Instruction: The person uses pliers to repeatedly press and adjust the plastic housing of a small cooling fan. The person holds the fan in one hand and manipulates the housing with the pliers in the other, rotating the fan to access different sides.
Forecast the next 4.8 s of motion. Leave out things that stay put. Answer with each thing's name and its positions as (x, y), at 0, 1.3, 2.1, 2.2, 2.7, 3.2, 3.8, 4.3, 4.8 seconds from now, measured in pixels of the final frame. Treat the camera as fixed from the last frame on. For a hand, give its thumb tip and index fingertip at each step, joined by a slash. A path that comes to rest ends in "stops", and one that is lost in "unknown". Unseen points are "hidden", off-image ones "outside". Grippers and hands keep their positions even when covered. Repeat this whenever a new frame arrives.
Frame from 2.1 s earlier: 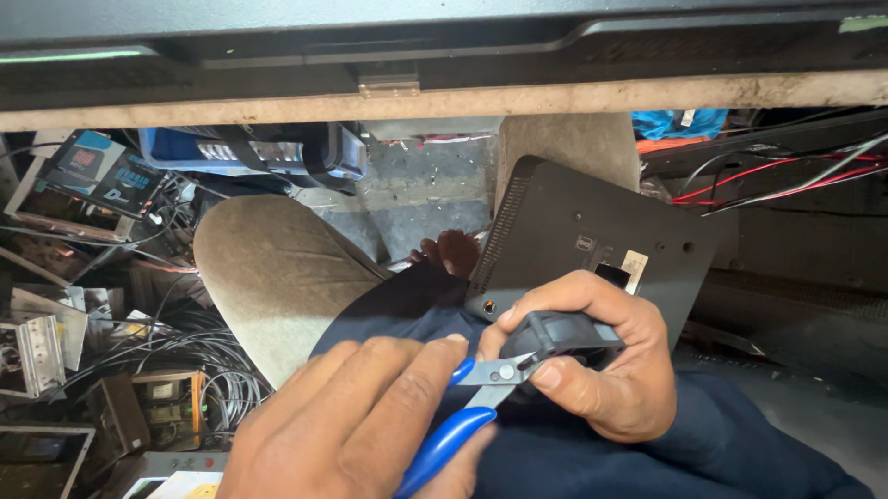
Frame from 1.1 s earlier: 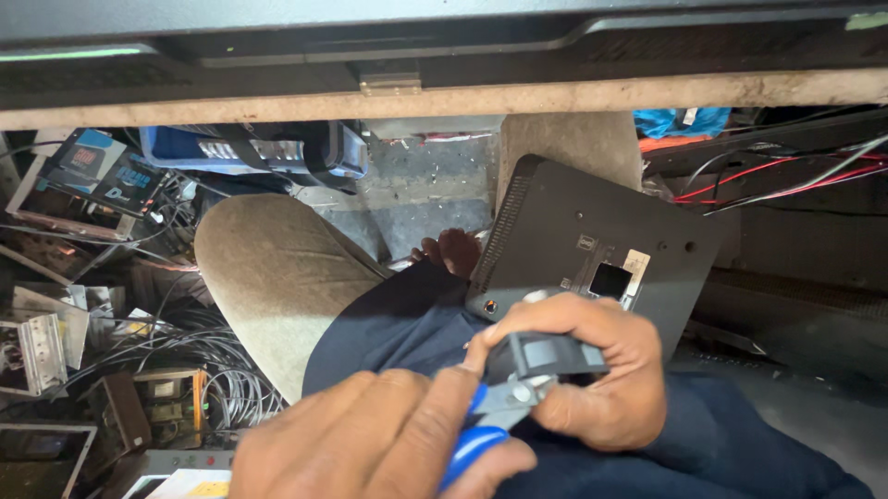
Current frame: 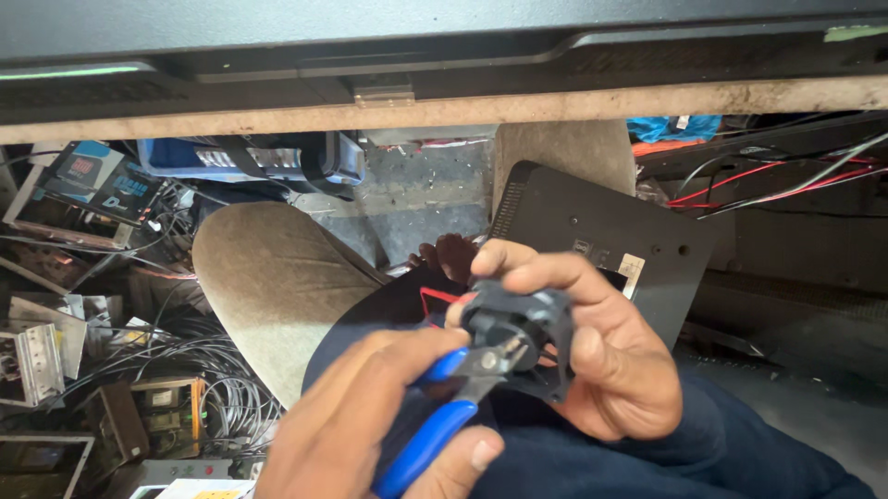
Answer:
small black cooling fan: (519, 337) (540, 323) (532, 355) (529, 358) (524, 361) (534, 352) (536, 372) (524, 377) (519, 379)
blue-handled cutting pliers: (458, 388) (460, 423) (487, 411) (486, 413) (483, 414) (481, 405) (500, 430) (481, 436) (467, 434)
left hand: (494, 444)/(450, 344) (434, 380)/(451, 357) (434, 385)/(460, 372) (423, 393)/(451, 374) (406, 397)/(450, 370) (403, 399)/(444, 374) (437, 431)/(473, 403) (425, 455)/(446, 407) (411, 449)/(434, 407)
right hand: (585, 335)/(501, 272) (568, 428)/(539, 252) (589, 392)/(520, 338) (586, 391)/(522, 341) (581, 387)/(524, 350) (590, 389)/(537, 336) (607, 418)/(544, 359) (588, 422)/(531, 367) (576, 420)/(521, 366)

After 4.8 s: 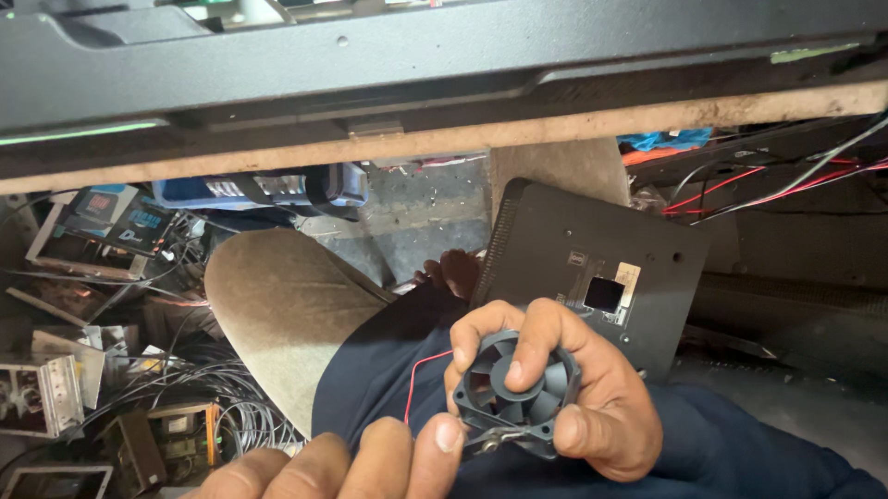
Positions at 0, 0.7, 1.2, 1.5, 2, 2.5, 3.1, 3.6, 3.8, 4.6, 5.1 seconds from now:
small black cooling fan: (518, 388) (547, 375) (536, 394) (527, 406) (527, 409) (528, 408) (529, 393) (532, 370) (537, 369) (522, 393) (571, 364)
blue-handled cutting pliers: (472, 445) (422, 433) (467, 450) (486, 465) (483, 470) (487, 470) (489, 447) (493, 428) (494, 434) (474, 442) (410, 461)
left hand: (418, 462)/(437, 419) (436, 493)/(411, 376) (404, 436)/(434, 420) (440, 440)/(457, 428) (427, 470)/(454, 441) (433, 466)/(456, 440) (438, 414)/(463, 402) (434, 384)/(462, 392) (436, 394)/(464, 395) (386, 411)/(422, 404) (438, 458)/(417, 367)
right hand: (572, 426)/(520, 376) (534, 470)/(535, 298) (573, 491)/(501, 345) (586, 488)/(493, 365) (586, 498)/(492, 368) (588, 496)/(489, 370) (582, 468)/(491, 358) (584, 443)/(495, 331) (593, 448)/(496, 330) (585, 464)/(475, 353) (564, 464)/(560, 320)

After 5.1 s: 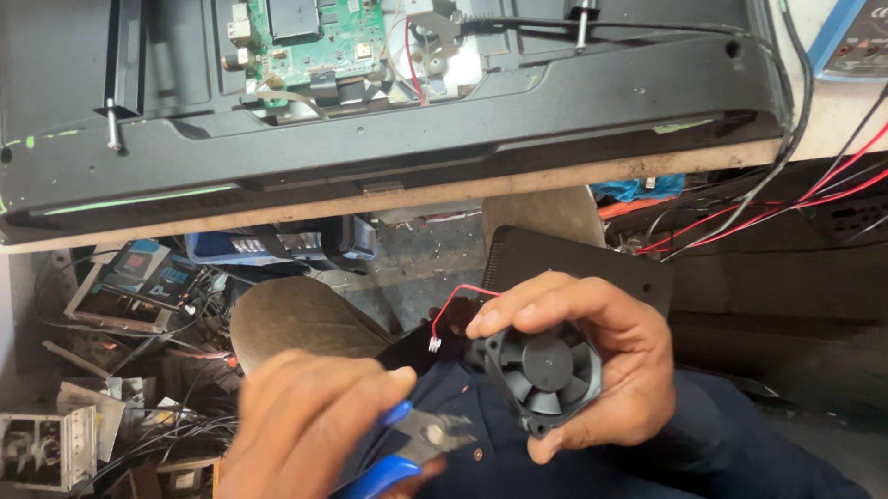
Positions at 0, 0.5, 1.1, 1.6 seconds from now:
small black cooling fan: (542, 367) (537, 353) (540, 348) (542, 346)
blue-handled cutting pliers: (408, 448) (447, 431) (452, 429) (458, 434)
left hand: (433, 449)/(413, 367) (473, 496)/(447, 387) (468, 496)/(451, 384) (484, 486)/(454, 397)
right hand: (543, 458)/(530, 328) (516, 430)/(533, 307) (509, 413)/(535, 300) (504, 408)/(544, 299)

